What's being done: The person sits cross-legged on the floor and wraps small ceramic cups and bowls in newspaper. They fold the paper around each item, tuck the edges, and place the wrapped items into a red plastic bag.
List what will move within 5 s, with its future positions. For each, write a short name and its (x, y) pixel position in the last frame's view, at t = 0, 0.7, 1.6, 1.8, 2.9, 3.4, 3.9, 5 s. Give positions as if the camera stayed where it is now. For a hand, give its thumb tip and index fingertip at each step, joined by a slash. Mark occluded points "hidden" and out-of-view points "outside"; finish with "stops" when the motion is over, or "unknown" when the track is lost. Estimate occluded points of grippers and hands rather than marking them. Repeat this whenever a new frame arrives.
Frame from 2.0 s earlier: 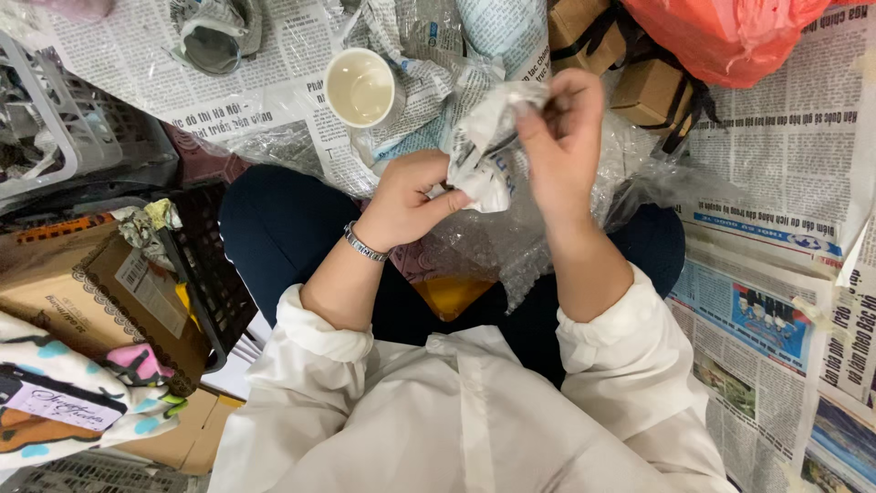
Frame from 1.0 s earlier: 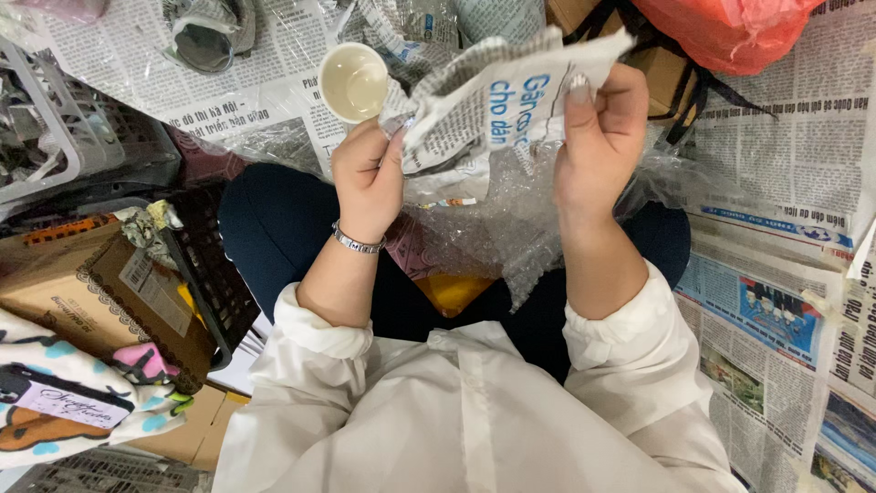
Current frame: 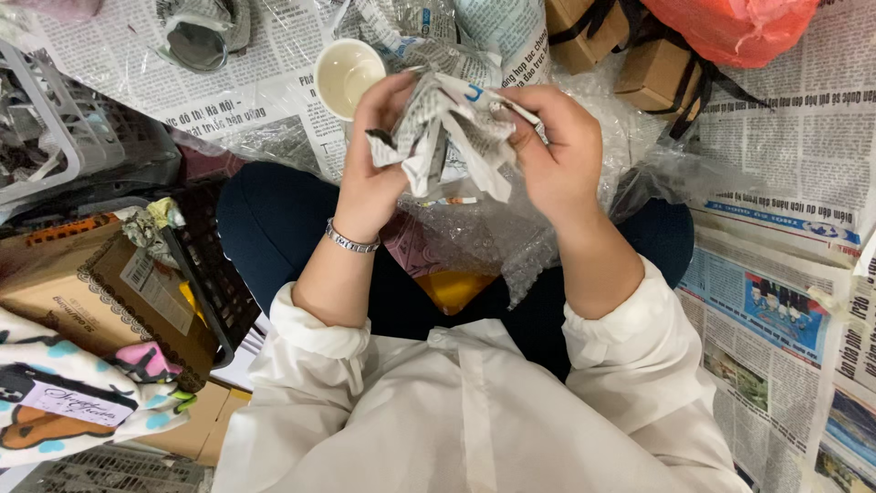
crumpled newspaper sheet with blue headline: (449, 130) (507, 122) (462, 167) (464, 173) (564, 115) (596, 228) (618, 282) (668, 308)
cream ceramic cup: (349, 78) (349, 78) (349, 78) (349, 78) (349, 78) (398, 129) (612, 362) (591, 376)
left hand: (431, 155)/(405, 88) (449, 158)/(445, 117) (472, 213)/(407, 86) (456, 191)/(378, 82) (314, 97)/(268, 64) (421, 128)/(391, 123) (604, 385)/(598, 346) (595, 333)/(641, 319)
right hand: (504, 116)/(504, 92) (575, 85)/(564, 73) (490, 148)/(486, 150) (519, 144)/(511, 153) (749, 106)/(732, 76) (661, 332)/(643, 324) (655, 409)/(665, 402) (573, 405)/(610, 369)

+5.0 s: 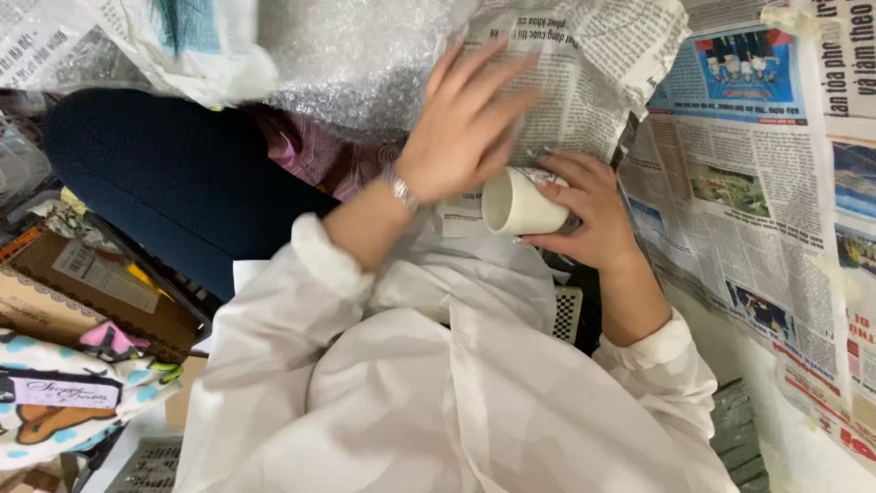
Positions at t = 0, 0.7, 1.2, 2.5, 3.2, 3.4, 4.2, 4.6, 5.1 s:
crumpled newspaper sheet with blue headline: (575, 82) (528, 98) (521, 107) (509, 109) (517, 134) (452, 130) (322, 172) (333, 164) (299, 103)
left hand: (512, 155)/(543, 107) (510, 235)/(548, 176) (517, 220)/(528, 148) (490, 208)/(517, 139) (493, 178)/(483, 124) (412, 138)/(383, 80) (390, 229)/(310, 140) (370, 189)/(263, 143) (356, 135)/(245, 74)
right hand: (525, 244)/(540, 184) (521, 239)/(544, 192) (537, 216)/(540, 155) (524, 180)/(519, 117) (488, 189)/(494, 136) (471, 181)/(498, 107) (374, 199)/(362, 151) (375, 217)/(377, 165) (330, 142)/(325, 118)

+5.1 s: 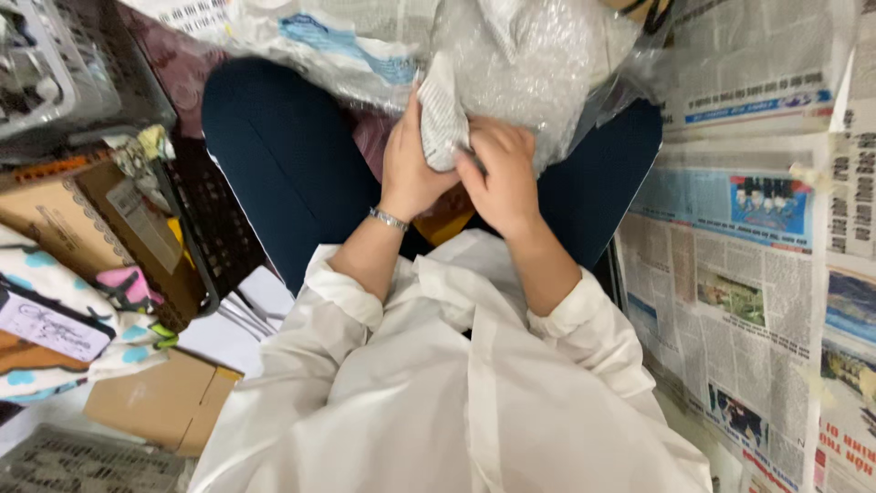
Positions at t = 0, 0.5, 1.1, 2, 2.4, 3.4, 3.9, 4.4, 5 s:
crumpled newspaper sheet with blue headline: (442, 120) (441, 148) (459, 155) (468, 158) (451, 180) (511, 173) (575, 252) (594, 254) (590, 249)
left hand: (466, 162)/(410, 83) (451, 172)/(416, 107) (468, 196)/(452, 122) (471, 188)/(464, 126) (465, 206)/(477, 155) (495, 225)/(553, 277) (554, 273)/(599, 205) (572, 280)/(605, 219) (582, 276)/(599, 211)
right hand: (456, 160)/(462, 140) (440, 179)/(460, 143) (432, 183)/(463, 188) (445, 168)/(462, 180) (481, 196)/(492, 179) (511, 243)/(522, 185) (598, 223)/(585, 207) (606, 265)/(626, 216) (598, 250)/(609, 219)

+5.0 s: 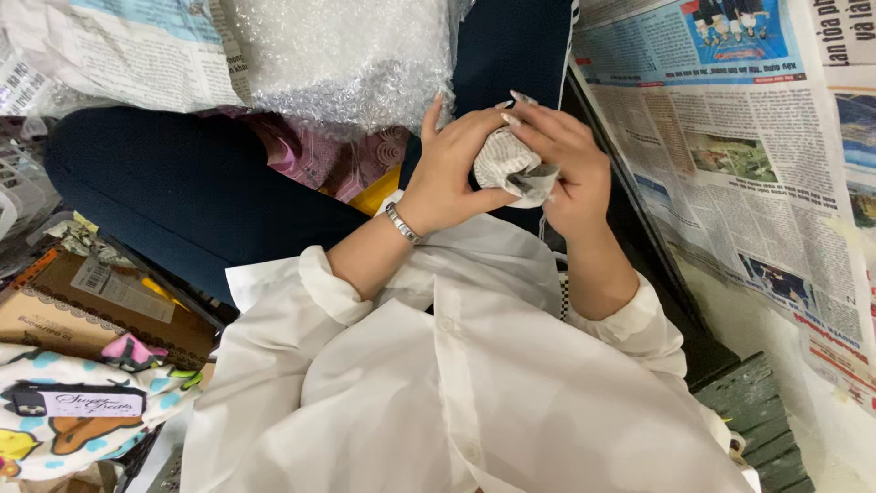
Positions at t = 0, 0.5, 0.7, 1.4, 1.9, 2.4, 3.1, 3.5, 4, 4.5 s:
crumpled newspaper sheet with blue headline: (513, 164) (507, 164) (506, 162) (506, 157) (527, 157) (533, 159) (501, 144) (509, 149) (503, 151) (490, 170)
left hand: (519, 197)/(508, 116) (513, 184)/(508, 119) (518, 189)/(501, 105) (516, 187)/(509, 111) (535, 207)/(541, 144) (546, 221)/(570, 154) (544, 191)/(567, 143) (533, 205)/(561, 126) (467, 152)/(462, 70) (495, 237)/(490, 175)
right hand: (520, 163)/(517, 122) (525, 181)/(510, 145) (543, 166)/(519, 142) (508, 195)/(536, 132) (544, 174)/(541, 134) (556, 171)/(545, 140) (491, 217)/(524, 163) (504, 202)/(535, 128) (498, 163)/(508, 130) (531, 117)/(481, 108)

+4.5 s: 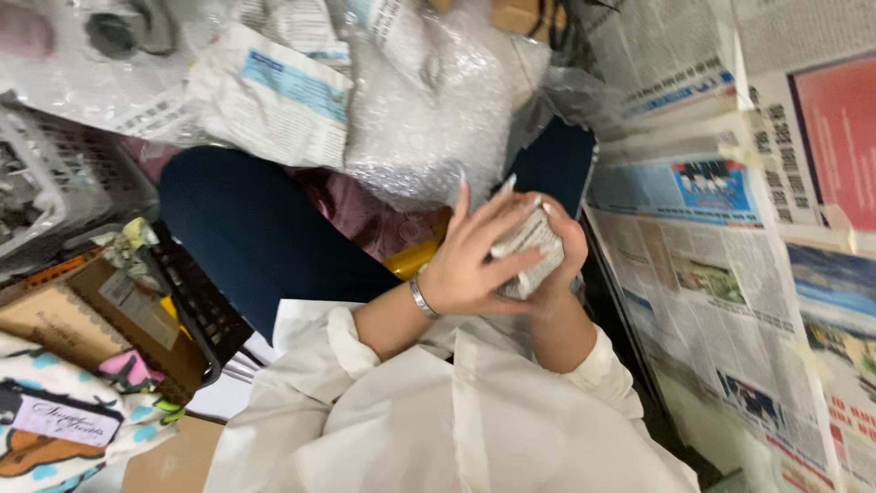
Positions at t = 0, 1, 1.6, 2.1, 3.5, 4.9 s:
crumpled newspaper sheet with blue headline: (527, 251) (334, 98) outside outside stops
newspaper sheet with light blue box: (274, 93) (274, 93) (274, 93) (283, 130) (387, 63) (376, 76)
left hand: (520, 306)/(531, 252) (362, 147)/(284, 79) (228, 104)/(166, 75) (264, 96)/(235, 69) (412, 168)/(393, 108) (207, 125)/(205, 97)
right hand: (566, 218)/(527, 204) (339, 151)/(352, 73) outside outside (394, 105)/(393, 100) (406, 104)/(401, 68)

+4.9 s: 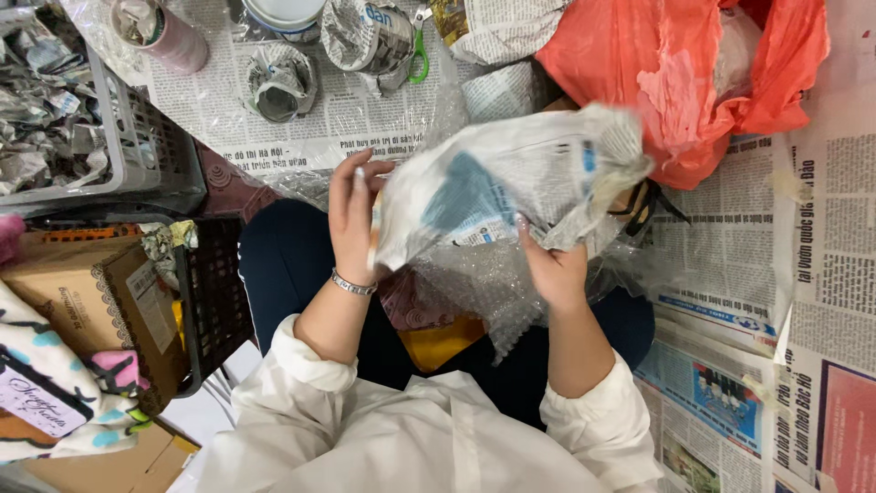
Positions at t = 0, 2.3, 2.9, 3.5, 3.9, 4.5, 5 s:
newspaper sheet with light blue box: (500, 185) (534, 190) (531, 201) (641, 242) (555, 304) (597, 342) (594, 338)
small white dish with bird design: hidden hidden hidden (632, 195) (661, 420) (618, 407) (601, 379)
right hand: (522, 226)/(532, 199) (575, 199)/(571, 194) (577, 200)/(573, 196) (641, 282)/(636, 260) (640, 401)/(635, 364) (629, 400)/(620, 378) (629, 414)/(629, 393)

